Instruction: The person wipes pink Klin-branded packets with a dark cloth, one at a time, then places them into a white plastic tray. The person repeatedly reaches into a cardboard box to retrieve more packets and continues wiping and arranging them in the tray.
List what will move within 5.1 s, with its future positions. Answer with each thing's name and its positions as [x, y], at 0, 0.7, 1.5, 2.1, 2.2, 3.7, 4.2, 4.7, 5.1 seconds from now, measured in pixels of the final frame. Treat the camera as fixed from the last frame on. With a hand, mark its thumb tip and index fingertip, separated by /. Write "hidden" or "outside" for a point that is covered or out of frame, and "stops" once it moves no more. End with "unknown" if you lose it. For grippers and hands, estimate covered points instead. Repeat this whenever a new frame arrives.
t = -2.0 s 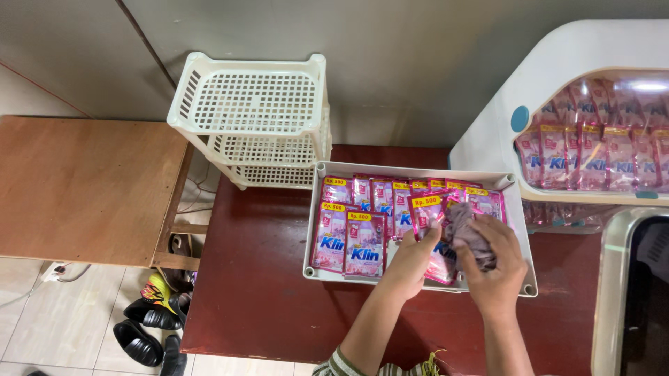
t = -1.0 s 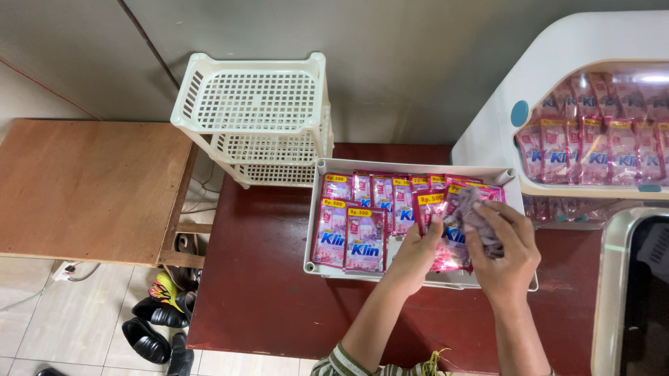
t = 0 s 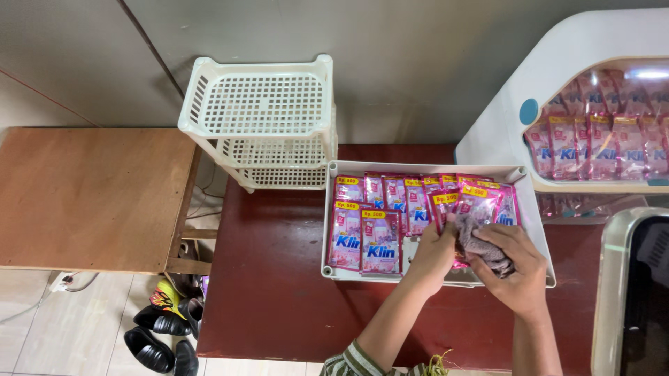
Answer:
dark purple-grey cloth: [483, 244] [507, 228] [495, 239] [501, 236] [505, 235] [506, 233] [490, 245] [499, 237] [515, 232]
pair of pink Klin packets: [463, 219] [469, 234] [469, 226] [467, 227] [466, 230] [468, 234] [472, 222] [469, 223] [479, 232]
left hand: [453, 215]/[469, 231] [465, 223]/[474, 238] [463, 219]/[473, 226] [463, 219]/[472, 228] [461, 220]/[468, 231] [462, 222]/[470, 237] [462, 221]/[477, 228] [466, 221]/[469, 237] [473, 227]/[473, 247]
right hand: [476, 251]/[488, 227] [492, 237]/[508, 221] [487, 246]/[501, 223] [491, 243]/[506, 218] [494, 242]/[510, 217] [494, 241]/[511, 219] [484, 260]/[498, 236] [490, 248]/[507, 227] [499, 242]/[522, 217]

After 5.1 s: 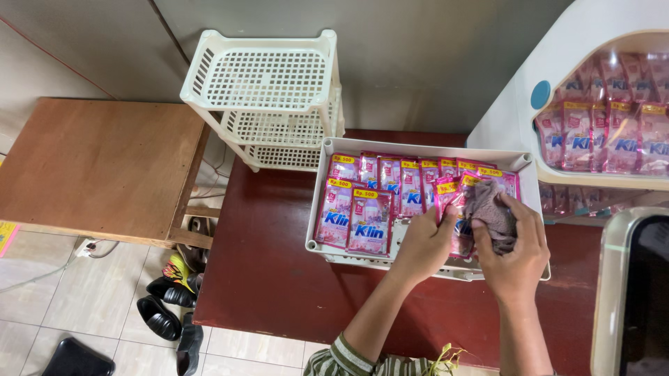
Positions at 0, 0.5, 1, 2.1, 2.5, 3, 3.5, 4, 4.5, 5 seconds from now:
dark purple-grey cloth: [492, 214] [481, 220] [481, 221] [465, 231] [466, 231] [493, 216] [474, 222] [478, 217] [486, 214] [468, 229]
left hand: [452, 208]/[453, 229] [463, 227]/[457, 228] [450, 243]/[460, 222] [449, 242]/[460, 227] [454, 241]/[463, 230] [453, 238]/[461, 228] [449, 239]/[454, 219] [448, 237]/[455, 217] [448, 236]/[453, 219] [452, 235]/[464, 219]
right hand: [477, 224]/[501, 199] [478, 232]/[492, 203] [475, 234]/[488, 204] [464, 245]/[469, 215] [469, 246]/[471, 215] [479, 228]/[496, 199] [470, 239]/[480, 207] [472, 232]/[483, 203] [476, 229]/[490, 199] [469, 241]/[474, 210]

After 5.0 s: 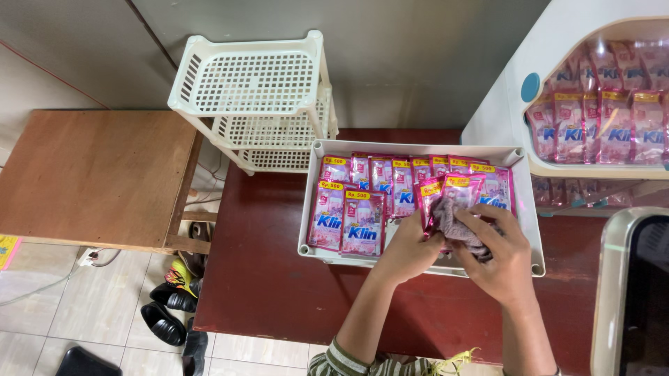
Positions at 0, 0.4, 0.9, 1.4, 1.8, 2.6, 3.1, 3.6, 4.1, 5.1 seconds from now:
dark purple-grey cloth: [460, 227] [457, 227] [464, 223] [474, 213] [466, 218] [520, 243] [532, 205] [464, 213] [459, 222] [464, 223]
pair of pink Klin packets: [446, 205] [448, 206] [457, 207] [443, 213] [447, 204] [498, 209] [446, 201] [449, 211] [444, 197] [453, 205]
left hand: [445, 233]/[456, 217] [445, 236]/[456, 219] [447, 241]/[453, 220] [444, 232]/[451, 217] [444, 233]/[452, 216] [479, 229]/[451, 175] [446, 210]/[435, 192] [441, 217]/[436, 201] [432, 212]/[432, 197] [438, 212]/[438, 211]
right hand: [462, 239]/[465, 208] [459, 242]/[464, 210] [462, 236]/[467, 206] [468, 228]/[476, 198] [466, 233]/[469, 202] [512, 205]/[510, 196] [525, 201]/[561, 199] [459, 226]/[470, 197] [444, 233]/[448, 205] [457, 232]/[460, 205]

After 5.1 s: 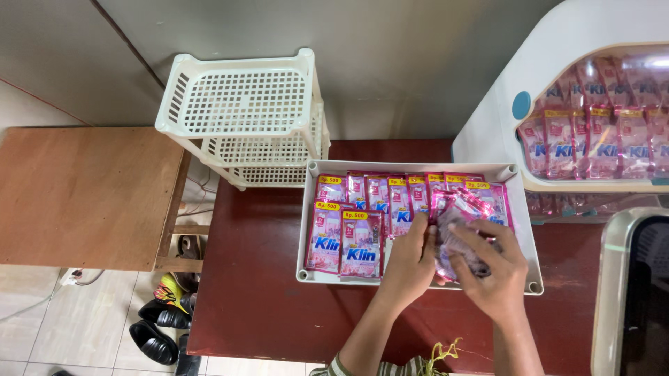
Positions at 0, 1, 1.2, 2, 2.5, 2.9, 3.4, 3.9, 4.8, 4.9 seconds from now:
dark purple-grey cloth: [463, 242] [482, 235] [478, 234] [485, 255] [459, 217] [454, 217] [416, 220] [412, 219] [442, 205] [447, 210]
pair of pink Klin packets: [452, 225] [454, 256] [452, 254] [473, 205] [417, 221] [399, 235] [395, 236] stops
left hand: [437, 231]/[436, 230] [451, 246]/[451, 226] [448, 243]/[450, 224] [473, 245]/[472, 213] [399, 218]/[378, 189] [379, 228]/[362, 192] [376, 241]/[370, 213] [358, 239]/[367, 216] [363, 231]/[361, 207] [363, 230]/[361, 210]
right hand: [455, 251]/[459, 224] [475, 245]/[480, 219] [470, 247]/[473, 221] [477, 220]/[478, 208] [425, 217]/[434, 214] [441, 205]/[454, 193] [399, 256]/[399, 230] [419, 248]/[398, 239] [440, 226]/[419, 210] [447, 229]/[429, 209]

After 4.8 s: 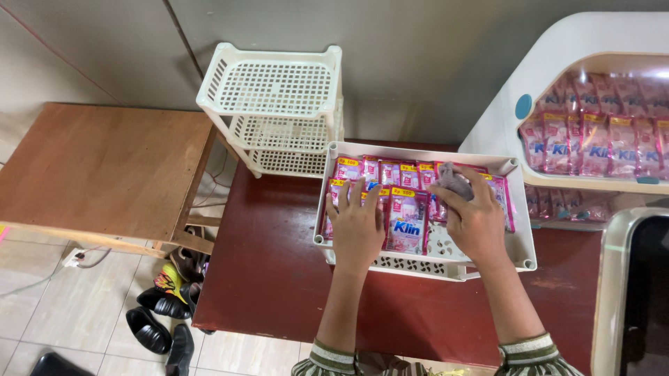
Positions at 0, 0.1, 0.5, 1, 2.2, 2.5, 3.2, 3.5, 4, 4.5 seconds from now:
dark purple-grey cloth: [454, 185] [458, 190] [543, 252] outside outside outside outside outside outside outside
left hand: [378, 208]/[377, 186] [378, 206]/[378, 187] [473, 241]/[479, 220] outside outside outside outside outside outside outside
right hand: [450, 206]/[432, 188] [457, 208]/[441, 188] [523, 249]/[539, 239] outside outside outside outside outside outside outside

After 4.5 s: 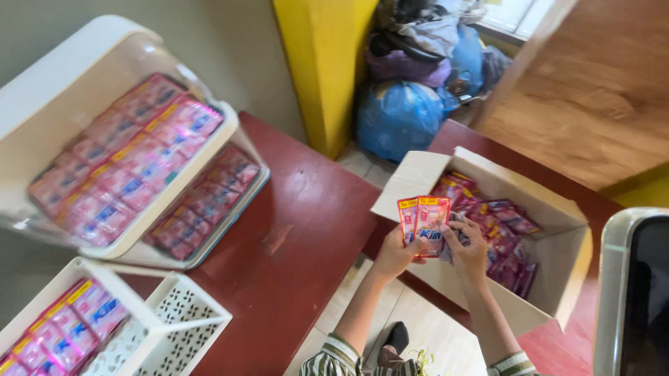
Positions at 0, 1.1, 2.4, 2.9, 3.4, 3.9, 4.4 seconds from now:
dark purple-grey cloth: [456, 232] outside outside [60, 367] [61, 365] outside outside
pair of pink Klin packets: [425, 225] outside [58, 364] outside [62, 373] [49, 371] [53, 361]
left hand: [423, 240]/[424, 228] outside outside outside outside outside outside
right hand: [445, 228]/[448, 225] outside outside [67, 374]/[35, 358] [72, 372]/[42, 358] outside outside

